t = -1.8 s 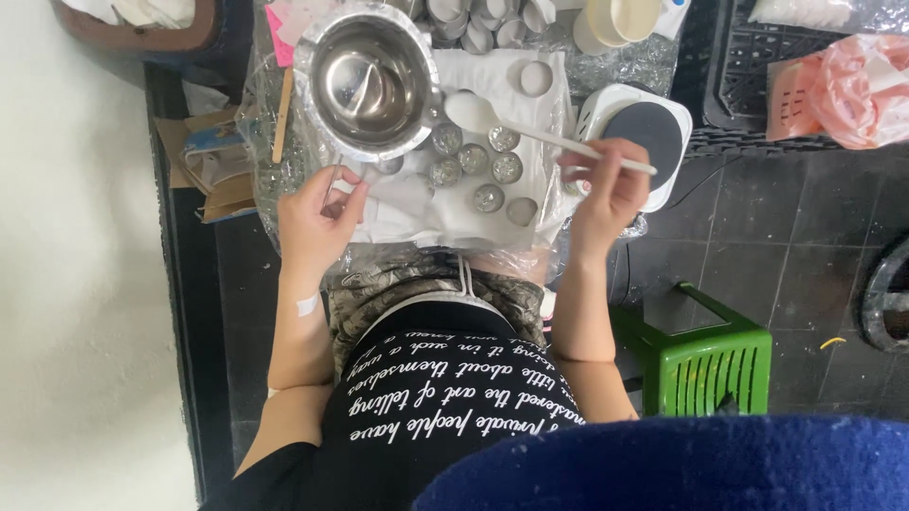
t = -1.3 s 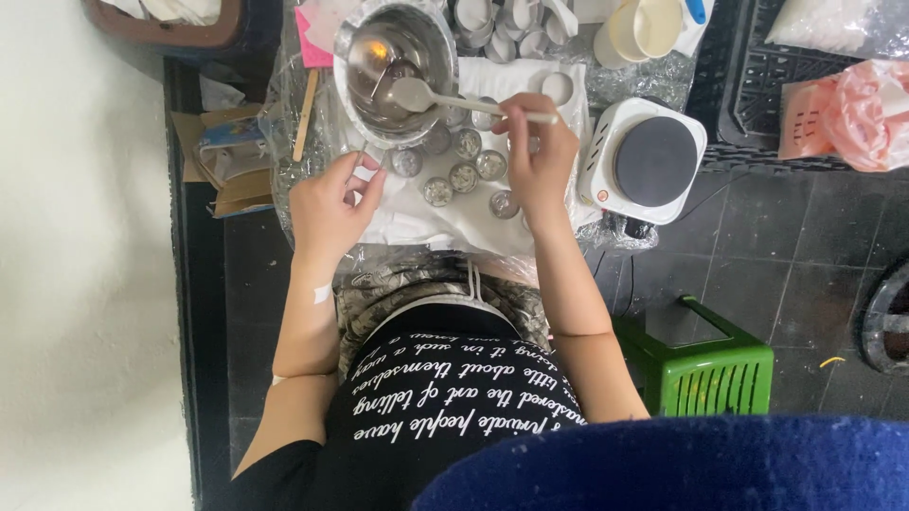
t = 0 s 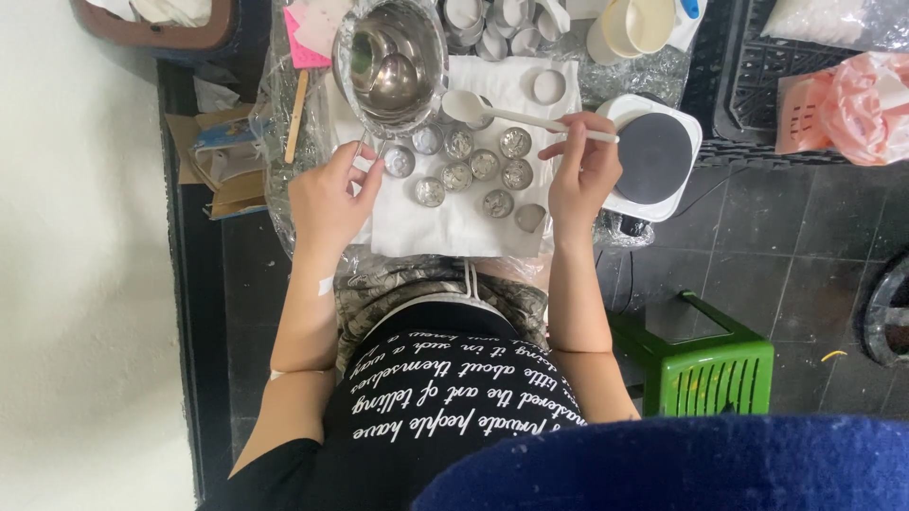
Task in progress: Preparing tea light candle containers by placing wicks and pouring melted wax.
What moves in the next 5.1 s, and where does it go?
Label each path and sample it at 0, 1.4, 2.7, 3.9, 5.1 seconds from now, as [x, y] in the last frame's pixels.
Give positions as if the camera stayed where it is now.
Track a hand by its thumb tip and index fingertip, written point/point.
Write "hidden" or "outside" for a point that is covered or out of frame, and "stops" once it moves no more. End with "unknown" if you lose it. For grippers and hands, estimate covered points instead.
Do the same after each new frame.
steel melting pot with wire handle: [391, 65] [404, 65] [420, 68] [377, 85] [382, 89]
long white plastic spoon: [523, 119] [469, 104] [556, 132] [496, 118] [475, 103]
left hand: [381, 161]/[370, 158] [388, 163]/[377, 159] [400, 162]/[388, 157] [358, 181]/[348, 171] [362, 184]/[351, 176]
right hand: [579, 122]/[568, 118] [533, 96]/[522, 99] [605, 147]/[598, 144] [559, 109]/[546, 113] [517, 108]/[512, 106]

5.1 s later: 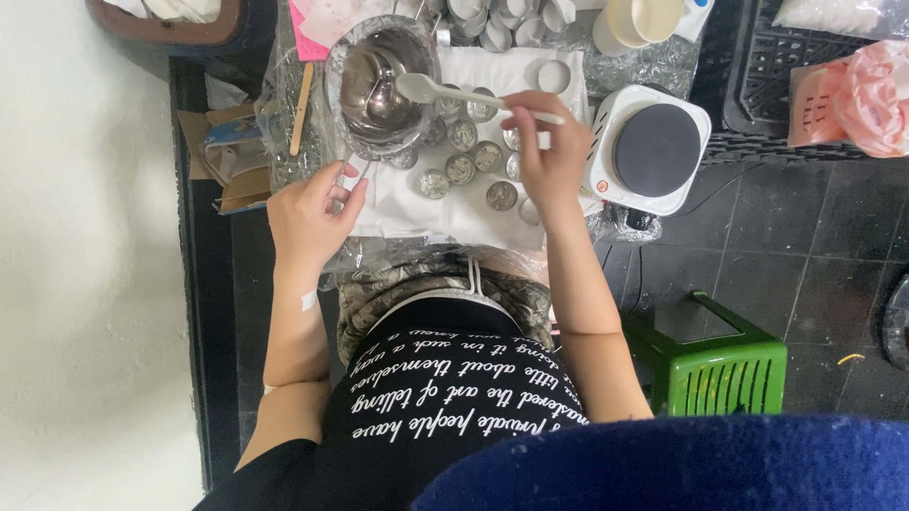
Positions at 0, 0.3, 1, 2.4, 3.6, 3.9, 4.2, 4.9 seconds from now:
steel melting pot with wire handle: [382, 85] [387, 93] [350, 100] [347, 65] [357, 68] [369, 70] [373, 76] [376, 74]
long white plastic spoon: [474, 99] [460, 109] [477, 134] [428, 82] [462, 116] [463, 114] [469, 116] [481, 116]
left hand: [362, 181]/[351, 173] [363, 187]/[351, 179] [334, 192]/[324, 190] [335, 165]/[323, 160] [333, 165]/[321, 159] [334, 169]/[325, 164] stops
right hand: [517, 104]/[512, 102] [517, 93]/[507, 96] [534, 117]/[523, 120] [491, 57]/[479, 66] [495, 124]/[492, 125] [496, 124]/[491, 126] [495, 128]/[493, 128] [506, 130]/[501, 130]

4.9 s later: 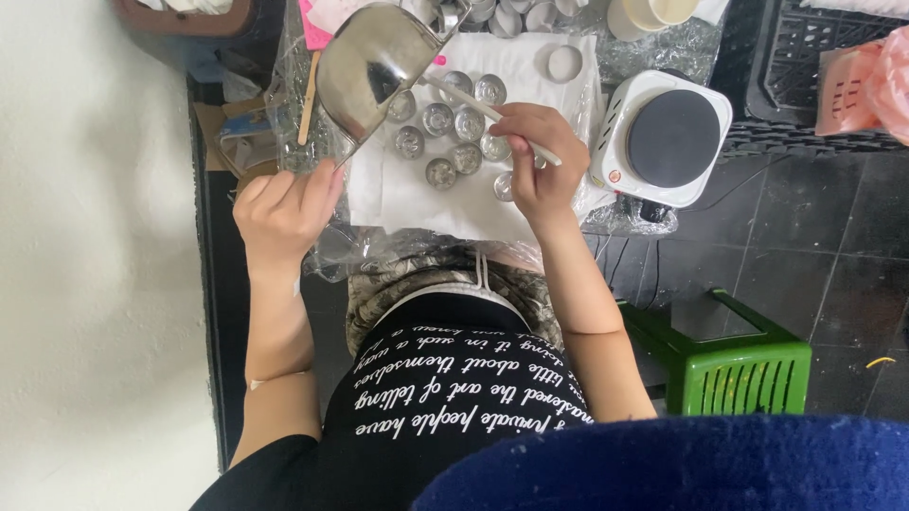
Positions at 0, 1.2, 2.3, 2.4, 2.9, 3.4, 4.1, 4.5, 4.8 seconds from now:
steel melting pot with wire handle: [376, 67] [346, 56] [354, 58] [378, 63] [658, 153] [718, 165] [750, 167] [749, 157] [757, 148]
long white plastic spoon: [483, 109] [480, 109] [567, 116] [595, 126] [725, 216] [756, 212] [802, 207] [804, 189] [826, 155]
left hand: [330, 162]/[326, 164] [327, 155]/[315, 149] [348, 167]/[335, 148] [364, 170]/[354, 147] [577, 234]/[586, 204] [644, 275]/[658, 217] [625, 302]/[650, 241] [650, 310]/[645, 265] [679, 316]/[671, 269]
right hand: [509, 124]/[504, 123] [527, 109]/[520, 107] [649, 147]/[626, 140] [680, 166]/[654, 156] [795, 274]/[784, 256] [808, 263]/[799, 251] [812, 257]/[801, 244] [815, 225]/[816, 209] [756, 240]/[748, 238]

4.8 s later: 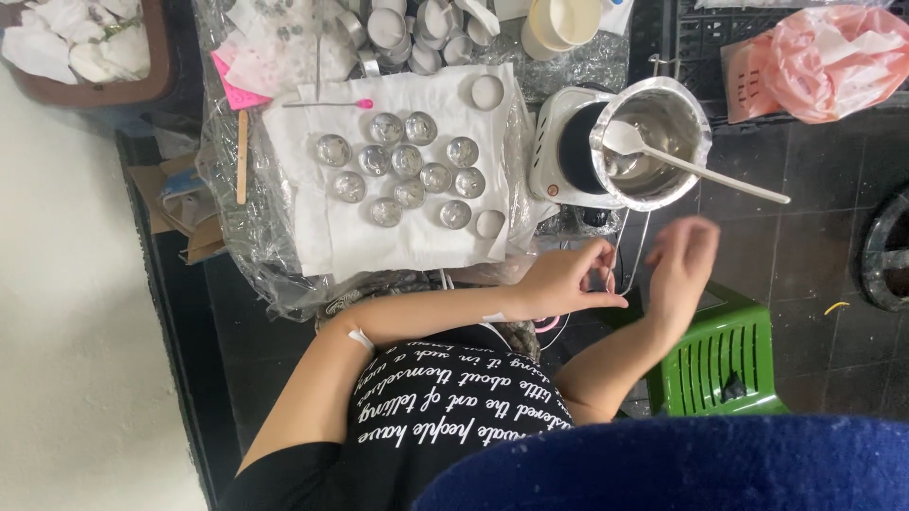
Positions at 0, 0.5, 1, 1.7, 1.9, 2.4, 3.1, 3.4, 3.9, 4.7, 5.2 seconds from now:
steel melting pot with wire handle: [652, 143] [641, 139] [625, 155] stops
long white plastic spoon: [690, 166] [690, 166] [690, 166] [689, 122] [693, 149] [755, 193] [595, 64] outside outside outside outside
left hand: [623, 307]/[609, 263] [527, 319]/[534, 287] [273, 42]/[264, 34] [268, 32]/[255, 39] [269, 32]/[259, 39] [274, 38]/[265, 45] [272, 50]/[262, 49] [271, 54]/[263, 54] [287, 57]/[266, 49] [281, 54]/[271, 41] [290, 59]/[273, 42]
right hand: [683, 223]/[677, 222] [648, 244]/[670, 219] [702, 231]/[775, 225] [736, 128]/[776, 103] [744, 133]/[747, 118] [825, 220]/[804, 207] [640, 111]/[633, 106] outside outside [283, 21]/[265, 6] [288, 19]/[283, 12]

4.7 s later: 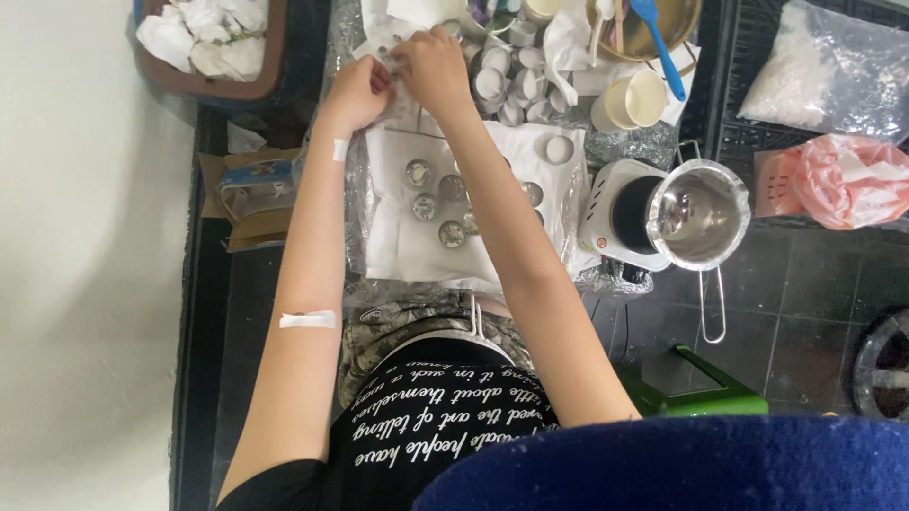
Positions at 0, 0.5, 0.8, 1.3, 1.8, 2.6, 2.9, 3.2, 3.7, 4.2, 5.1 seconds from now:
left hand: [388, 89]/[383, 77] [393, 94]/[383, 78] [391, 94]/[383, 78] [385, 84]/[378, 88] [463, 179]/[458, 166] [510, 243]/[510, 218] [485, 301]/[483, 287] [474, 320]/[464, 318] [482, 301]/[473, 294] [449, 269]/[445, 267] [420, 260]/[416, 258]
right hand: [406, 65]/[395, 50] [408, 64]/[407, 57] [407, 54]/[409, 49] [421, 82]/[428, 76] [477, 175]/[477, 170] [562, 224]/[568, 219] [562, 260]/[568, 254] [557, 264]/[563, 261] [542, 266]/[546, 264] [549, 270]/[553, 266] [472, 261]/[471, 254]

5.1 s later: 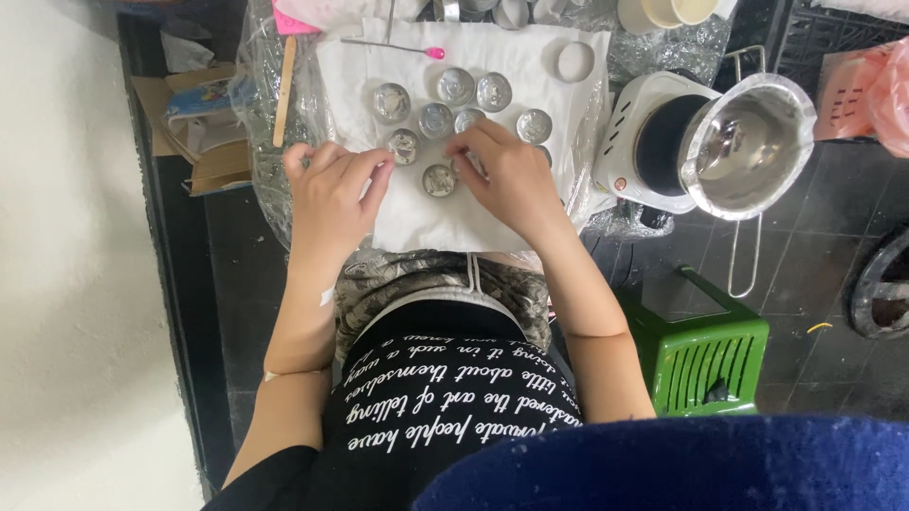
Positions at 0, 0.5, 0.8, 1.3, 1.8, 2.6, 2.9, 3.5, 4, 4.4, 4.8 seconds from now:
right hand: [457, 163]/[454, 154] [459, 84]/[460, 79] [463, 88]/[457, 83] [481, 91]/[478, 75] [454, 108]/[451, 96] [454, 119]/[452, 109] [447, 116]/[446, 112] [453, 115]/[451, 111] [454, 112]/[451, 104] [450, 127]/[457, 117] [458, 112]/[461, 109]

